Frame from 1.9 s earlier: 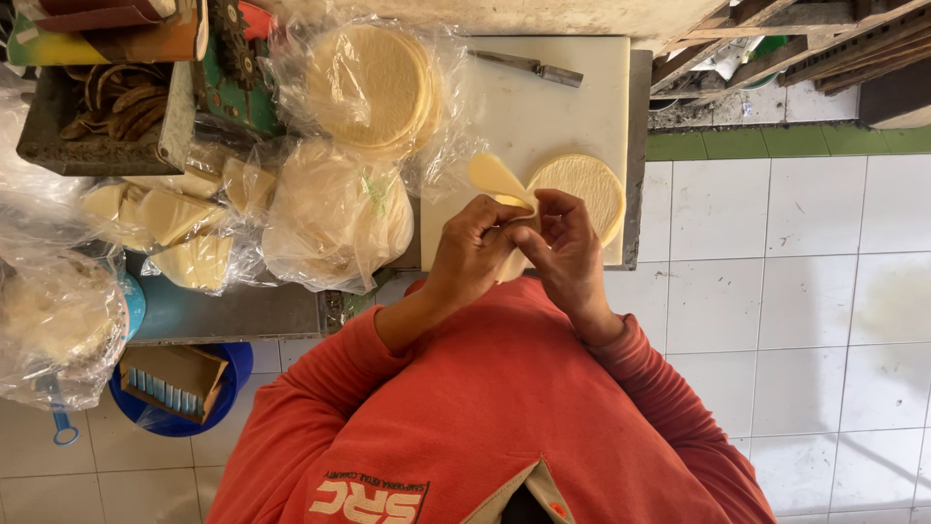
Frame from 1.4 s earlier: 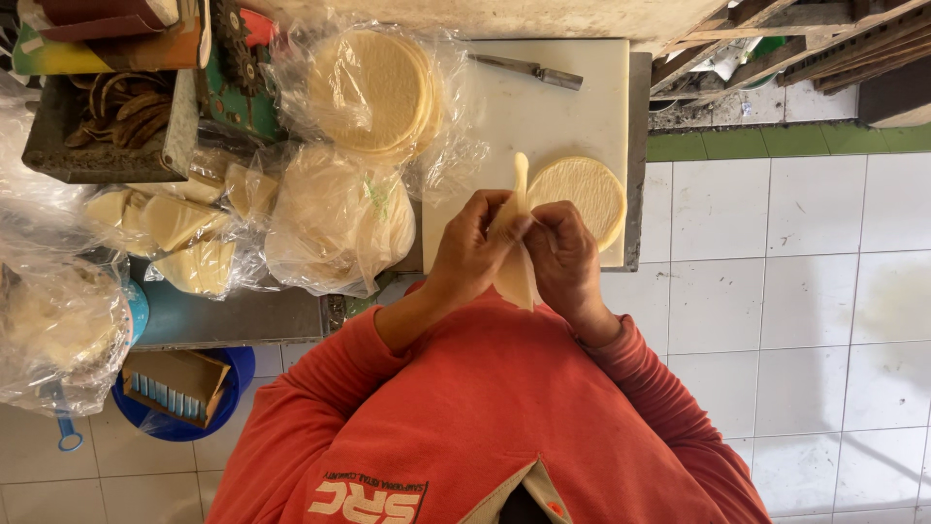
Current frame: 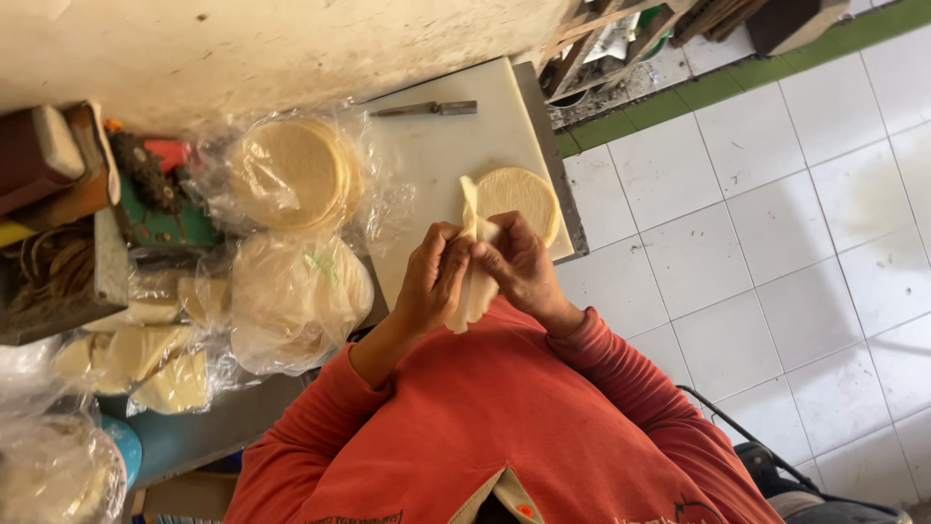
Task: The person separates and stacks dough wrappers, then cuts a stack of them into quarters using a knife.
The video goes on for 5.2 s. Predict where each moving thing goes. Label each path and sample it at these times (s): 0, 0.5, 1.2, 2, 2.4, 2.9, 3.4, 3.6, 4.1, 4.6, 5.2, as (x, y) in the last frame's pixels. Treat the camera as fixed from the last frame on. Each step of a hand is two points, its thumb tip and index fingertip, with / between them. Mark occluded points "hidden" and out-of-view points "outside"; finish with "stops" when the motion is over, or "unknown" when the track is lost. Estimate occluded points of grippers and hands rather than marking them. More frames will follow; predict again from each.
round dough wrapper: (477, 269) (494, 281) (507, 241) (501, 216) (518, 205) (517, 198) (523, 202) stops
round dough wrapper: (470, 255) (471, 267) (409, 247) (366, 283) (351, 285) (361, 286) (367, 287) (366, 288) (364, 288) (422, 250) (459, 217)
left hand: (465, 245)/(466, 240) (470, 233)/(470, 237) (349, 222)/(352, 220) (325, 262)/(334, 264) (330, 256)/(338, 260) (340, 256)/(347, 258) (347, 265)/(354, 268) (346, 265)/(353, 267) (344, 265)/(351, 268) (402, 211)/(410, 213) (470, 238)/(458, 216)
right hand: (478, 247)/(483, 235) (491, 230)/(489, 230) (567, 210)/(561, 219) (540, 188)/(534, 192) (547, 188)/(548, 175) (523, 189)/(525, 172) (506, 178)/(506, 175) (501, 176)/(501, 174) (491, 201)/(512, 166) (451, 252)/(439, 225) (484, 217)/(459, 224)

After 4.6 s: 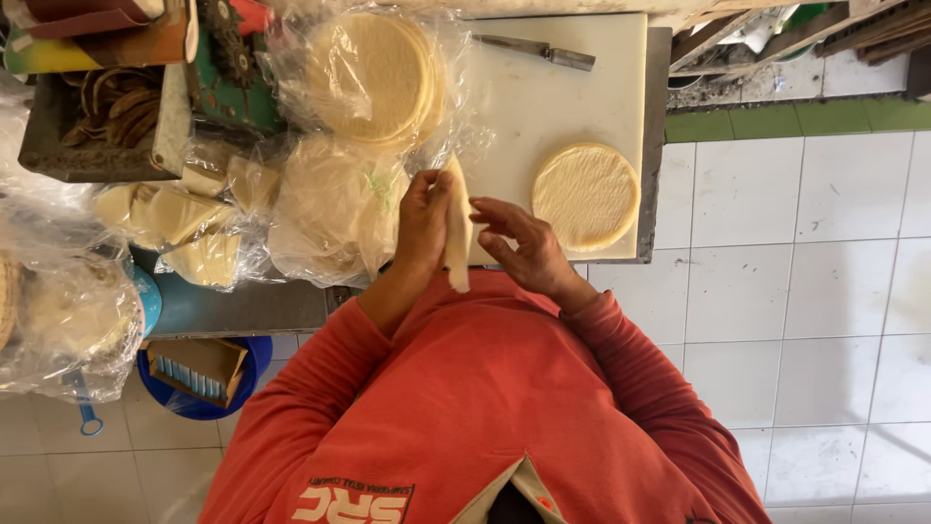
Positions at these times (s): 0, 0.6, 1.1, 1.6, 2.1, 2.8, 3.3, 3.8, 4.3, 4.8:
round dough wrapper: (457, 223) (508, 201) (511, 217) (507, 223) (498, 235) (497, 234) (502, 246) stops
left hand: (447, 176)/(454, 179) (514, 228)/(507, 200) (525, 263)/(510, 207) (502, 235)/(508, 214) (490, 219)/(506, 224) (513, 243)/(523, 242) (515, 246)/(527, 246) (516, 252)/(526, 251) (518, 251)/(526, 252) (511, 241)/(516, 245)
right hand: (488, 236)/(483, 204) (534, 210)/(505, 208) (548, 208)/(529, 203) (507, 241)/(510, 209) (517, 236)/(517, 216) (521, 246)/(520, 236) (529, 250)/(526, 250) (529, 250)/(528, 247) (529, 256)/(527, 255) (539, 246)/(538, 237)

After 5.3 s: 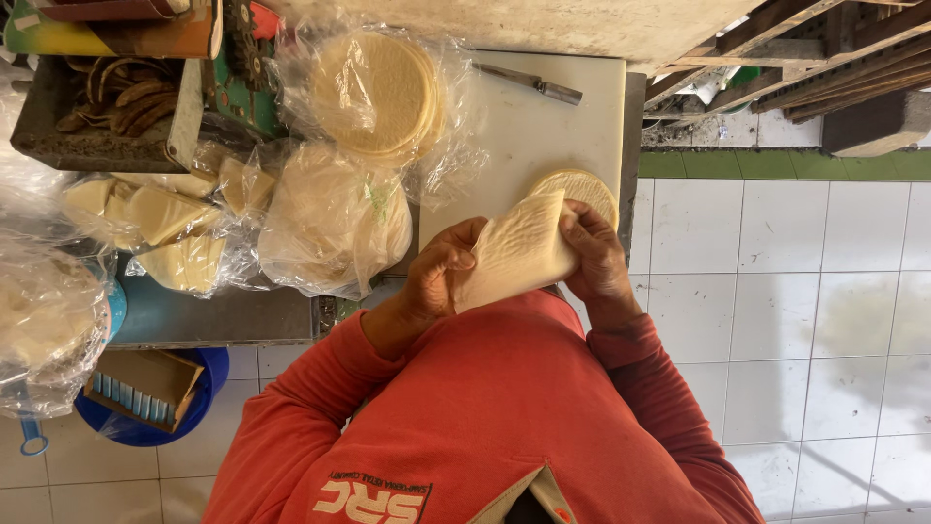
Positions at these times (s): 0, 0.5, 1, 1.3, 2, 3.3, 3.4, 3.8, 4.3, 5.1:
round dough wrapper: (516, 252) (532, 227) (547, 216) (521, 230) (529, 234) (522, 215) (529, 216) (522, 214) (519, 233) (512, 248)
left hand: (464, 255)/(492, 242) (482, 217)/(489, 194) (546, 263)/(533, 190) (501, 213)/(535, 207) (517, 239)/(519, 225) (528, 238)/(541, 230) (526, 236)/(537, 230) (523, 239)/(531, 232) (515, 239)/(514, 242) (509, 240)/(517, 223)
right hand: (568, 216)/(558, 204) (590, 216)/(593, 207) (582, 212)/(556, 190) (539, 240)/(532, 205) (555, 219)/(561, 209) (544, 230)/(547, 220) (539, 233)/(544, 221) (542, 231)/(543, 227) (541, 239)/(543, 236) (535, 238)/(536, 232)

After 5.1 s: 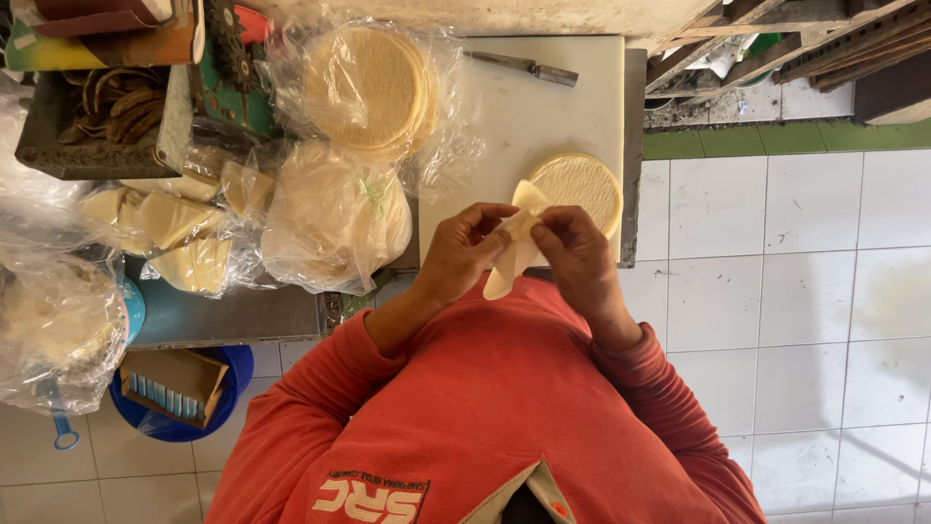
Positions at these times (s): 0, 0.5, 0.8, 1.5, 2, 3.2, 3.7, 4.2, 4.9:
round dough wrapper: hidden hidden hidden hidden hidden (582, 232) (577, 216) (613, 234) (609, 184)
round dough wrapper: (515, 239) (511, 229) (512, 218) (516, 226) (523, 223) (491, 229) (451, 219) (392, 218) (352, 253)
left hand: (511, 231)/(519, 213) (505, 214)/(511, 216) (515, 225)/(517, 224) (515, 219)/(518, 207) (522, 220)/(525, 219) (479, 186)/(485, 186) (410, 170)/(440, 167) (342, 182)/(366, 177) (315, 217)/(318, 215)
right hand: (537, 227)/(539, 221) (544, 227)/(543, 217) (531, 232)/(536, 214) (535, 227)/(539, 221) (540, 217)/(538, 205) (549, 198)/(535, 206) (579, 203)/(566, 199) (645, 230)/(627, 218) (534, 202)/(539, 189)

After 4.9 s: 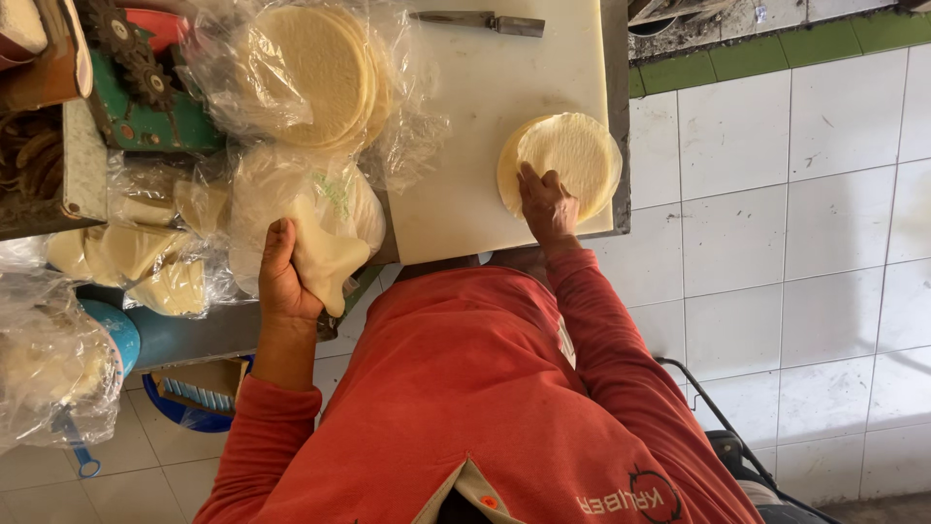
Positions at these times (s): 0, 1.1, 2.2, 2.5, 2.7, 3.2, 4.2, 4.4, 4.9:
round dough wrapper: (567, 164) (558, 187) (558, 187) (558, 187) hidden hidden hidden hidden hidden
round dough wrapper: (329, 255) (467, 205) (508, 225) (555, 156) (561, 170) (561, 160) (554, 167) stops
knife with dark handle: (486, 20) (486, 20) (486, 20) (486, 20) (486, 20) (486, 20) (486, 20) (486, 20) (517, 11)
left hand: (284, 223)/(288, 220) (489, 250)/(496, 232) (474, 201)/(470, 197) (500, 176)/(505, 168) (512, 194)/(516, 191) (510, 199)/(513, 197) (509, 228)/(514, 185) (517, 233)/(521, 183) (480, 268)/(479, 237)
right hand: (519, 178)/(522, 164) (560, 183)/(483, 193) (540, 230)/(535, 227) (596, 186)/(596, 166) (592, 202)/(580, 184) (592, 195)/(584, 177) (540, 168)/(566, 126) (540, 171)/(561, 129) (538, 43)/(531, 8)

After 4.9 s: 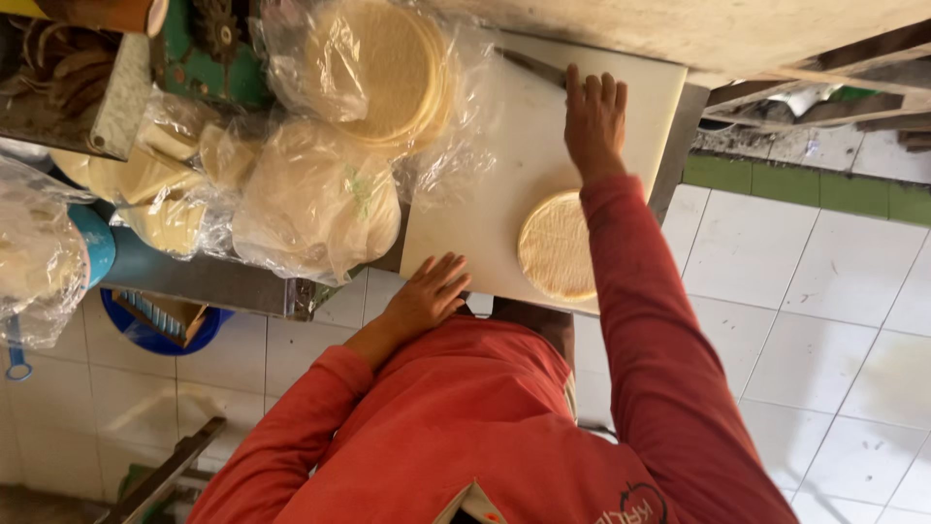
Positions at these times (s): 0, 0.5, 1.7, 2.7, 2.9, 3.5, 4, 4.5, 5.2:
knife with dark handle: (557, 76) (606, 217) (551, 277) (547, 291) (546, 310) (546, 322) (552, 310) (552, 250) (552, 235)
left hand: (461, 304)/(467, 274) (480, 269)/(476, 242) (526, 243)/(530, 214) (525, 218)/(550, 169) (528, 220)/(551, 169) (538, 225)/(554, 177) (542, 222)/(551, 181) (539, 222)/(548, 176) (541, 223)/(567, 188)
right hand: (573, 101)/(574, 66) (602, 224)/(615, 219) (543, 293)/(557, 265) (531, 305)/(549, 281) (529, 329)/(549, 307) (531, 341)/(550, 320) (536, 322)/(555, 300) (533, 264)/(554, 239) (530, 263)/(556, 228)

